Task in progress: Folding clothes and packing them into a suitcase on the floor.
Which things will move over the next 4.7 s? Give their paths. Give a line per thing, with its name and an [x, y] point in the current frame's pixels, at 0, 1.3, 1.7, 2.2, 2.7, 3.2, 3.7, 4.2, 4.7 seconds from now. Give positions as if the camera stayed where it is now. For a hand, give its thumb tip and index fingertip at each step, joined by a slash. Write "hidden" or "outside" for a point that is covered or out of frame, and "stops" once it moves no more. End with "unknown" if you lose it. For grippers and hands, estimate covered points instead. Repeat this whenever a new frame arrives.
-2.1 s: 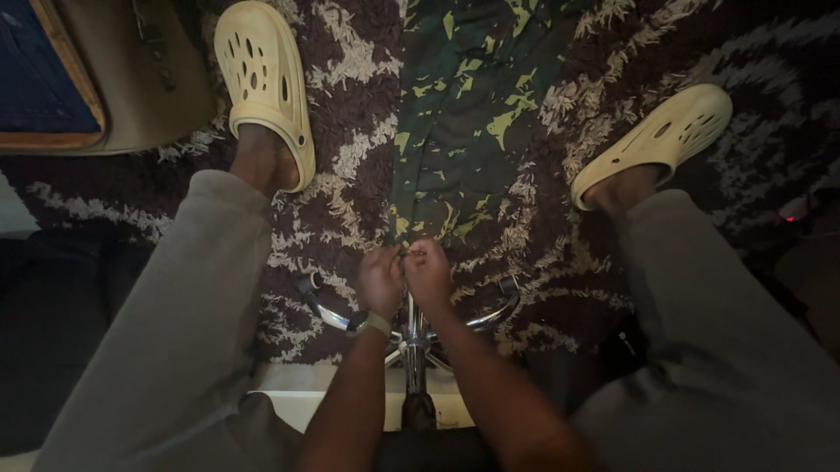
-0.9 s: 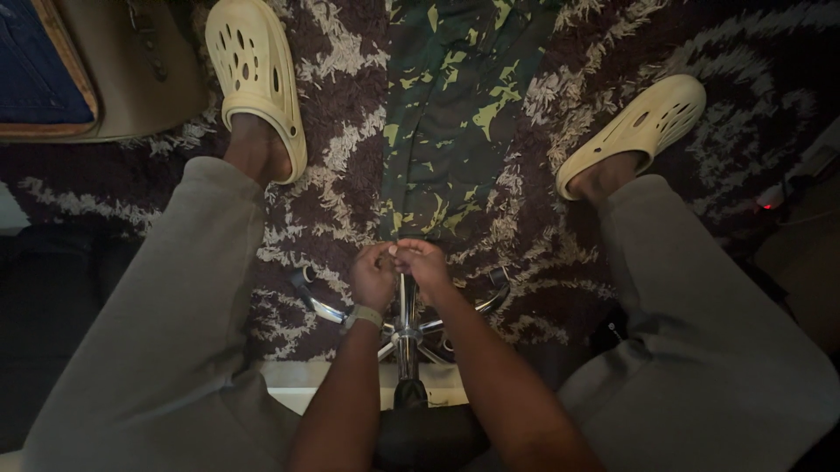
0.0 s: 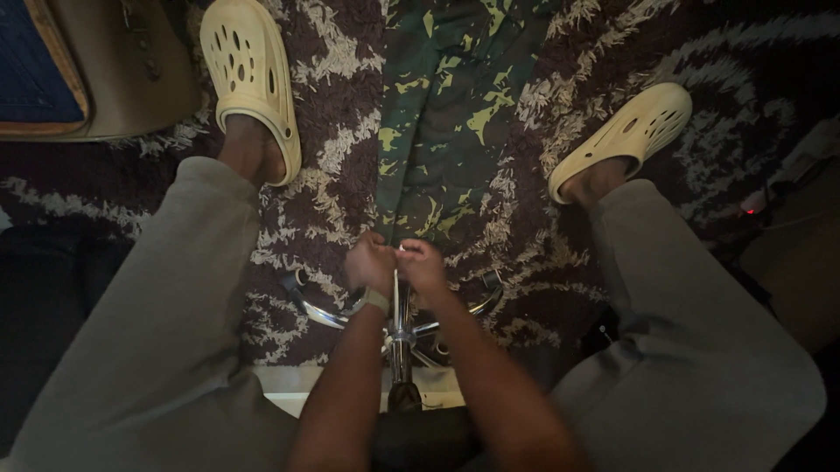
green camouflage T-shirt: [449, 68] [433, 58] [427, 43] [421, 30] [420, 27] [424, 28] [424, 42] [426, 53] [421, 41]
left hand: [386, 248]/[380, 241] [392, 255]/[388, 251] [391, 253]/[389, 247] [392, 251]/[390, 249] [401, 253]/[400, 225] [407, 241]/[399, 201] [373, 206]/[355, 204] [355, 214]/[360, 221] [356, 220]/[357, 228]
right hand: [400, 257]/[404, 241] [399, 137]/[405, 136] [392, 83]/[398, 84] [398, 27]/[401, 33] [402, 15]/[410, 11] [405, 25]/[431, 12] [366, 76]/[370, 76] [362, 136]/[361, 141] [366, 138]/[362, 149]

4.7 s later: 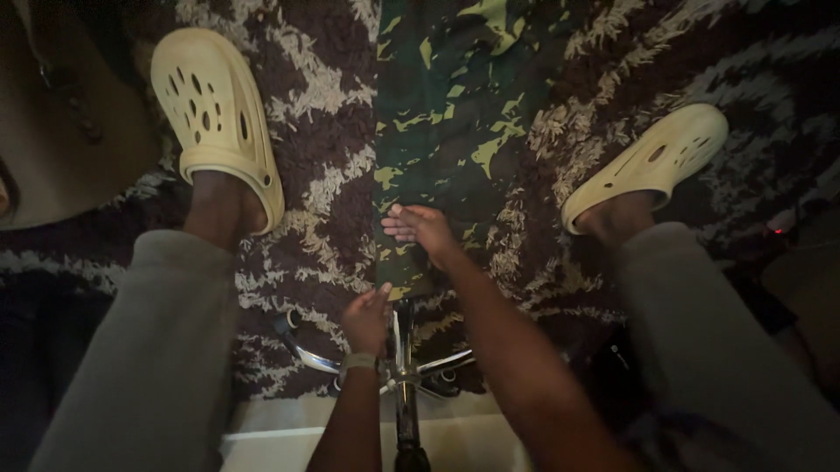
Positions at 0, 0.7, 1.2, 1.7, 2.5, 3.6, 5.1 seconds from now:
green camouflage T-shirt: [449, 98] [450, 90] [454, 79] [485, 27] [477, 2] outside outside
left hand: [387, 287]/[386, 291] [392, 272]/[378, 272] [406, 265]/[390, 268] outside outside outside outside
right hand: [397, 206]/[390, 212] [410, 202]/[398, 203] [419, 192]/[411, 193] outside outside outside outside

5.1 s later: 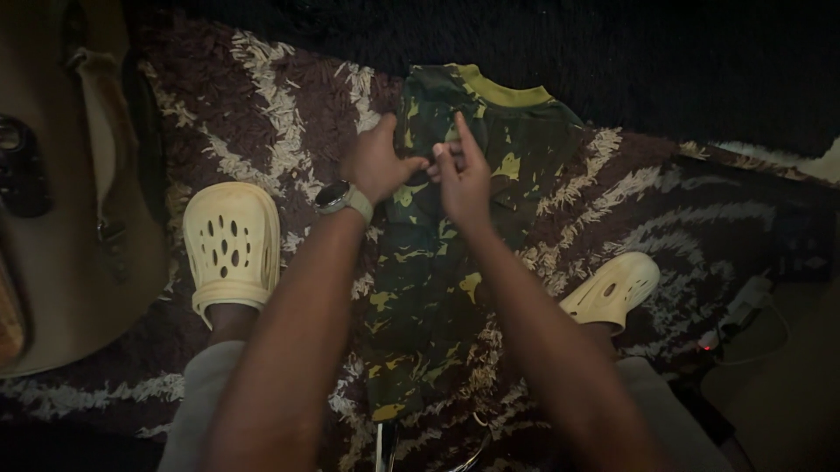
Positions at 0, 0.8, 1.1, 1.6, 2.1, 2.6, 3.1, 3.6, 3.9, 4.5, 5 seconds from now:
green camouflage T-shirt: [440, 243] [434, 233] [424, 232] [419, 228] [427, 229] [424, 233] [417, 241] [421, 242] [436, 250] [439, 253] [433, 257]
left hand: [427, 159]/[396, 123] [419, 161]/[388, 126] [421, 161]/[397, 130] [421, 160]/[409, 128] [427, 160]/[401, 121] [424, 209]/[398, 184] [423, 225]/[402, 214] [421, 233]/[404, 232] [417, 228]/[399, 228] [417, 233]/[401, 229] [412, 250]/[418, 214]
right hand: [437, 149]/[457, 114] [426, 229]/[419, 206] [416, 236]/[417, 214] [410, 228]/[414, 211] [423, 234]/[420, 216] [436, 110]/[441, 82] [441, 113]/[440, 110] [447, 111]/[451, 101] [443, 130]/[433, 104] [424, 140]/[417, 137] [459, 156]/[447, 146]

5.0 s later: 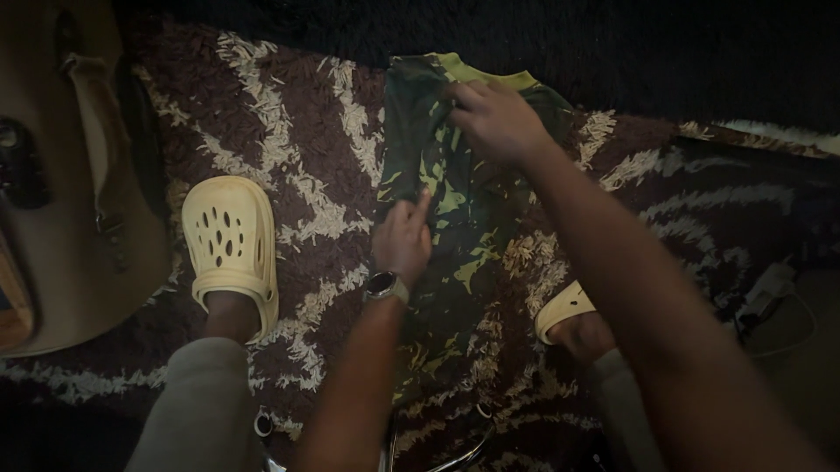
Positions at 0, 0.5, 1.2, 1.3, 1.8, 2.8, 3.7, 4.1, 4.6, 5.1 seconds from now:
green camouflage T-shirt: [440, 233] [432, 229] [430, 232] [426, 238] [430, 243] [433, 222] [420, 215] [410, 210] stops
left hand: [420, 227]/[424, 190] [446, 245]/[425, 199] [441, 235]/[409, 190] [428, 227]/[392, 186] [415, 219]/[395, 189] [476, 205]/[449, 202] [443, 207]/[459, 203] [422, 197]/[438, 194] [428, 200]/[434, 195] [436, 201]/[425, 206]
right hand: [465, 126]/[453, 116] [412, 161]/[408, 102] [422, 130]/[437, 88] [424, 124]/[440, 94] [419, 111]/[439, 104] [469, 94]/[487, 74] [442, 90]/[448, 79] [433, 88]/[441, 79] [438, 77]/[444, 75] [434, 64]/[447, 56]

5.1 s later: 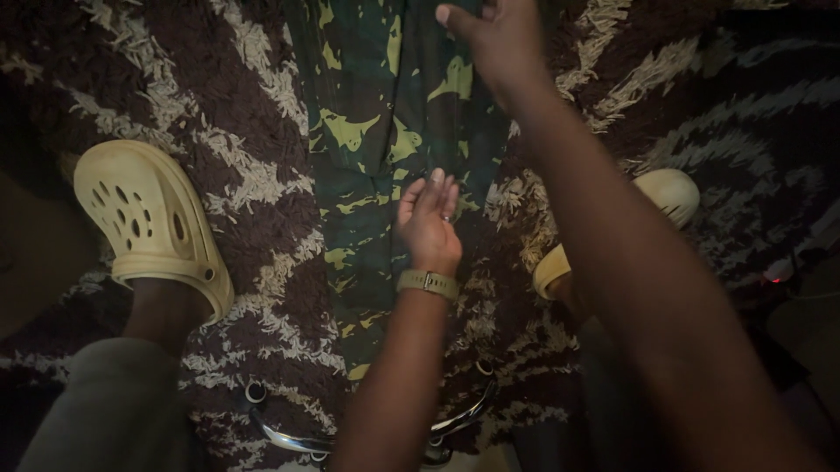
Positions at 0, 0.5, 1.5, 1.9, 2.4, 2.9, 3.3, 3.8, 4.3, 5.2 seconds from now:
green camouflage T-shirt: [400, 181] [402, 188] [445, 200] [456, 212] [458, 212] [458, 204] stops
left hand: [434, 176]/[423, 179] [423, 175]/[415, 173] [475, 275]/[442, 257] [473, 276]/[444, 262] [527, 97]/[536, 52] [507, 87]/[496, 66] [515, 104]/[494, 53] [482, 95]/[469, 67] [481, 94]/[459, 72] [516, 113]/[552, 69]
right hand: [443, 8]/outside [444, 20]/outside [582, 57]/[590, 40] [588, 77]/[603, 51] [601, 85]/[598, 64] [582, 62]/[594, 52] [566, 58]/[573, 41] [564, 54]/[571, 41] [585, 60]/[594, 38] [585, 51]/[600, 41]

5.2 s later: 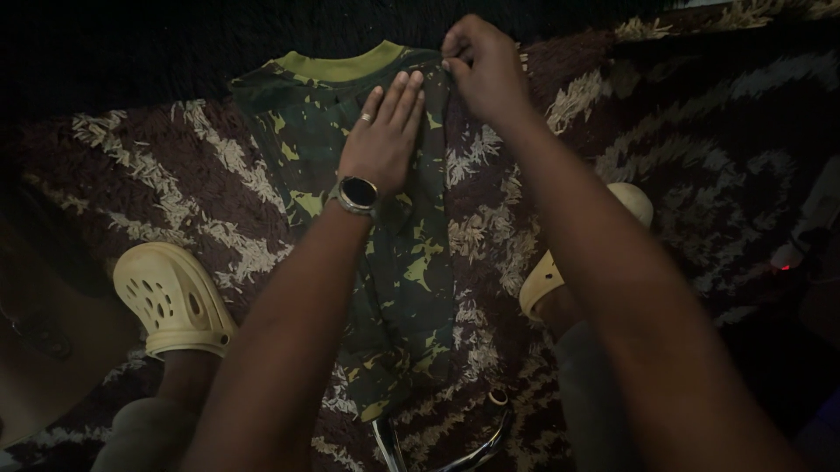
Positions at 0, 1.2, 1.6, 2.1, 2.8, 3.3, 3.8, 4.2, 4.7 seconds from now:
green camouflage T-shirt: [378, 233] [375, 236] [372, 239] [364, 233] [355, 222] [356, 224] [366, 218] [390, 202] [425, 219]
left hand: [404, 135]/[419, 85] [403, 134]/[423, 84] [425, 151]/[426, 82] [422, 145]/[447, 79] [433, 143]/[437, 52] [437, 150]/[433, 53] [426, 153]/[408, 75] [382, 345]/[356, 346] [400, 380]/[385, 375]
right hand: [446, 57]/[451, 45] [445, 67]/[451, 59] [453, 77]/[468, 76] [428, 131]/[436, 145] [429, 216]/[441, 220] [415, 315]/[429, 320] [436, 348]/[455, 344] [449, 354]/[461, 341] [480, 384]/[492, 373]

